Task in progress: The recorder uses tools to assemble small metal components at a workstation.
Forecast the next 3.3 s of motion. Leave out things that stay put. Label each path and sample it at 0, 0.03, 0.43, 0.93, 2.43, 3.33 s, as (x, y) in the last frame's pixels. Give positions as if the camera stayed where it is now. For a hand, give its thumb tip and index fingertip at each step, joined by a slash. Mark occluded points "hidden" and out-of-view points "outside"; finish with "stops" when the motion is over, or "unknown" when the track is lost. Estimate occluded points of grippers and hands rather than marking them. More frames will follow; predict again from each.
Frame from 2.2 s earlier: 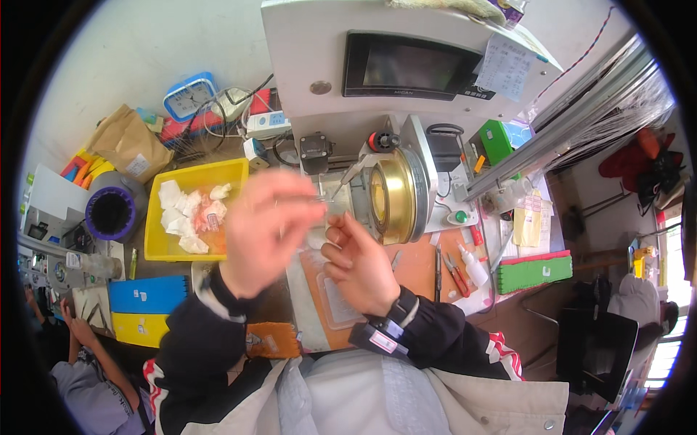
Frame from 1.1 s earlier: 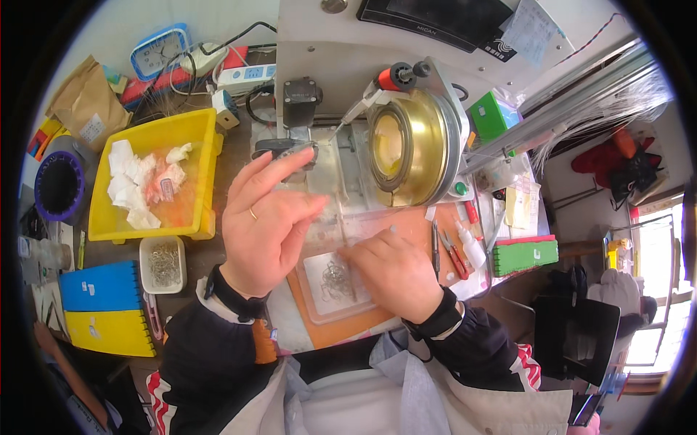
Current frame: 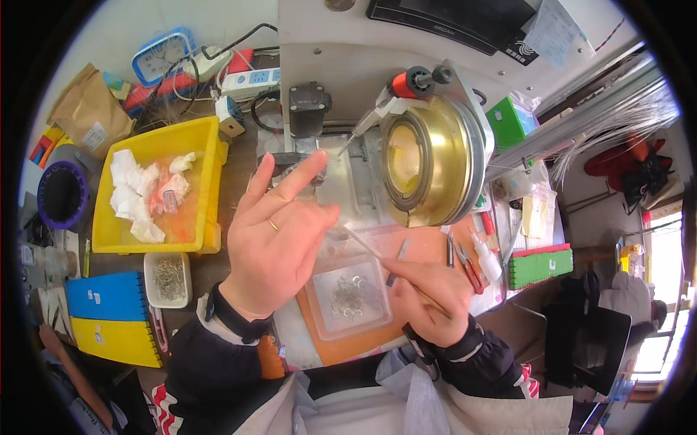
thin wooden brush with white tip: (387, 264) (390, 263) (402, 227) (381, 221) (367, 243) (367, 243)
right hand: (403, 281)/(392, 264) (410, 283)/(398, 266) (423, 277)/(414, 245) (397, 278)/(389, 236) (420, 312)/(412, 304) (423, 314)/(413, 308)

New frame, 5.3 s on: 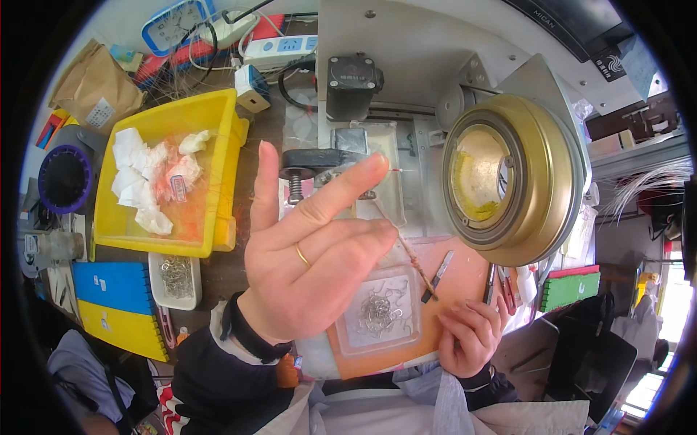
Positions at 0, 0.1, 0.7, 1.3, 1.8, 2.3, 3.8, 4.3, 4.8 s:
long black blade knife: (489, 285) (489, 285) (489, 285) (489, 285) (489, 285) (482, 287) (592, 349) (561, 309) (505, 345)
left hand: (362, 237)/(380, 237) (362, 237)/(380, 239) (357, 230)/(379, 238) (320, 212)/(343, 215) (329, 212)/(351, 218) (331, 208)/(354, 219) (357, 229)/(374, 237) (371, 235)/(380, 239) (370, 268)/(390, 264)

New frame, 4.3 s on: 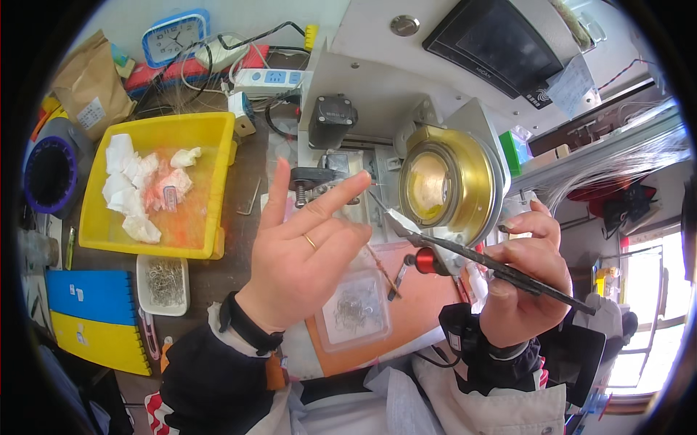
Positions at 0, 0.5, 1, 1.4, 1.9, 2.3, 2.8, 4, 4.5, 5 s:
long black blade knife: (501, 270) (465, 299) (462, 240) (457, 228) (526, 244) (453, 217) (477, 215) (423, 274) stops
red-handled thread snips: (462, 289) (462, 289) (462, 289) (462, 289) (462, 289) hidden hidden (476, 279) (403, 269) (385, 231)
small metal fish hook with line: (375, 184) (375, 184) (375, 184) (375, 184) (375, 184) (375, 184) (375, 184) hidden (347, 189) (371, 182)
left hand: (349, 237)/(357, 240) (349, 264)/(367, 256) (354, 266)/(372, 252) (358, 266)/(374, 253) (362, 262)/(366, 251) (357, 265)/(372, 252) (365, 289)/(387, 281) (243, 165)/(257, 116) (320, 191)/(315, 178) (343, 186)/(335, 187)
right hand: (457, 290)/(495, 253) (426, 307)/(452, 289) (419, 236)/(439, 214) (418, 225)/(434, 205) (509, 249)/(528, 231) (419, 215)/(432, 198) (451, 214)/(470, 195) (478, 279)/(479, 263) (408, 246)/(351, 287) (391, 207)/(372, 263)

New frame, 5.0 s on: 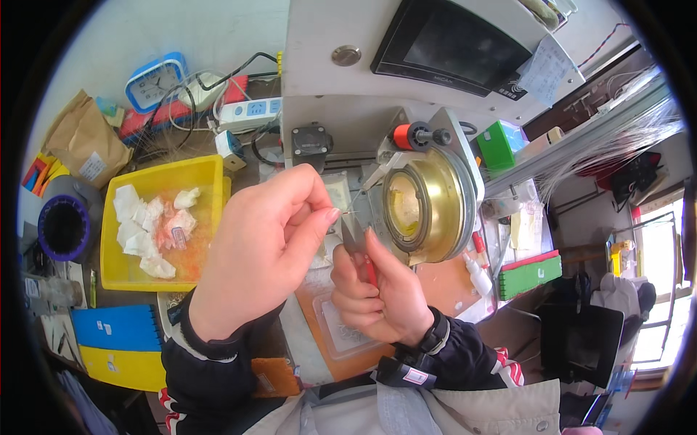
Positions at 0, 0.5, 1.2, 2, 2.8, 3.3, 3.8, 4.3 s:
red-handled thread snips: (362, 253) (357, 254) (398, 297) (455, 272) stops
small metal fish hook with line: (342, 212) (346, 213) (319, 228) (300, 299) hidden hidden hidden hidden
left hand: (319, 217)/(312, 221) (327, 222)/(319, 224) (292, 219)/(288, 226) (285, 289)/(284, 299) (313, 201)/(324, 213) (342, 182)/(332, 181) (354, 205)/(348, 199) (375, 279)/(373, 265)
right hand: (372, 226)/(358, 280) (363, 225)/(358, 271) (403, 289)/(372, 314) (350, 348)/(327, 306) (365, 187)/(361, 199) (371, 178)/(364, 187) (370, 189)/(363, 202) (394, 248)/(394, 259)

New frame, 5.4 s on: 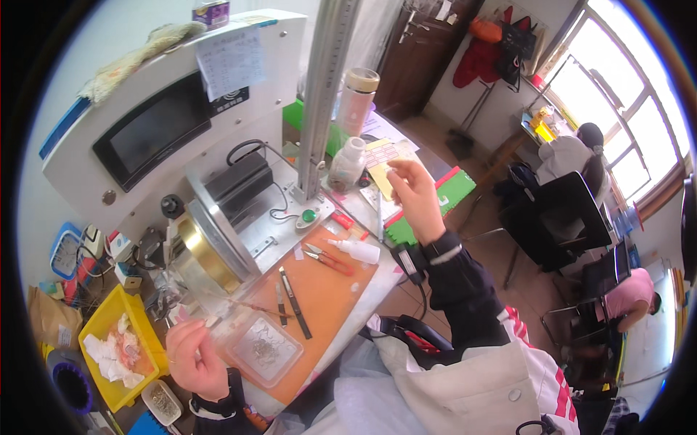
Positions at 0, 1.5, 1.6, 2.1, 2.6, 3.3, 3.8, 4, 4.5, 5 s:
white glue bottle: (358, 251) (253, 320) (248, 320) (242, 318) (237, 318) (240, 318) (252, 309) (275, 317) (371, 259) (360, 258)
small metal fish hook with line: hidden hidden hidden (218, 336) (216, 335) (216, 336) (216, 330) (208, 323) (206, 326) (201, 326)
left hand: (204, 330)/(202, 330) (203, 345)/(201, 344) (204, 346)/(201, 346) (218, 355)/(209, 349) (218, 355)/(208, 348) (217, 352)/(208, 348) (212, 339)/(205, 333) (210, 333)/(202, 328) (205, 340)/(197, 336) (199, 336)/(194, 332)
right hand: (391, 176)/(389, 168) (325, 323)/(301, 287) (320, 326)/(296, 289) (297, 325)/(293, 298) (290, 326)/(292, 295) (296, 324)/(293, 293) (300, 307)/(294, 286) (332, 316)/(330, 283) (384, 265)/(390, 251) (380, 260)/(384, 240)

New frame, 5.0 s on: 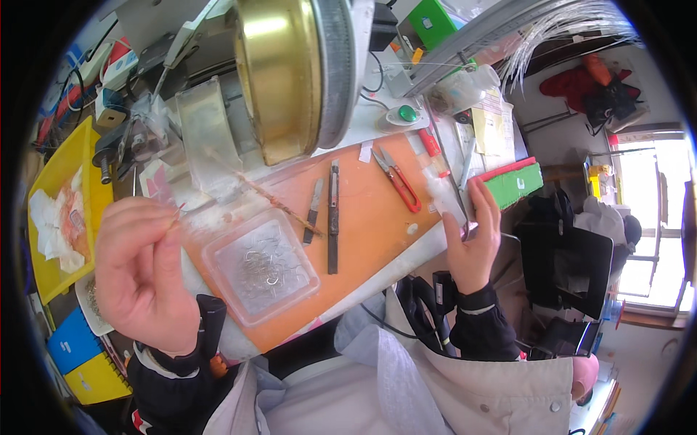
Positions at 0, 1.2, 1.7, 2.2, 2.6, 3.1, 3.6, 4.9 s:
long black blade knife: (332, 219) (395, 210) (250, 247) (228, 252) (270, 243) (226, 253) (253, 273) (320, 251)
small metal fish hook with line: (182, 209) (193, 223) (195, 227) (192, 230) (197, 226) (191, 225) (199, 219) (194, 219)
left hand: (171, 226)/(164, 219) (163, 245)/(164, 242) (178, 242)/(172, 251) (192, 234)/(172, 246) (190, 233)/(173, 247) (190, 231)/(175, 240) (189, 234)/(179, 244) (195, 240)/(182, 246)
right hand: (449, 212)/(466, 193) (427, 220)/(414, 238) (365, 369)/(316, 334) (331, 363)/(297, 327) (372, 343)/(338, 331) (315, 328)/(298, 318) (352, 320)/(332, 326) (421, 301)/(377, 306)

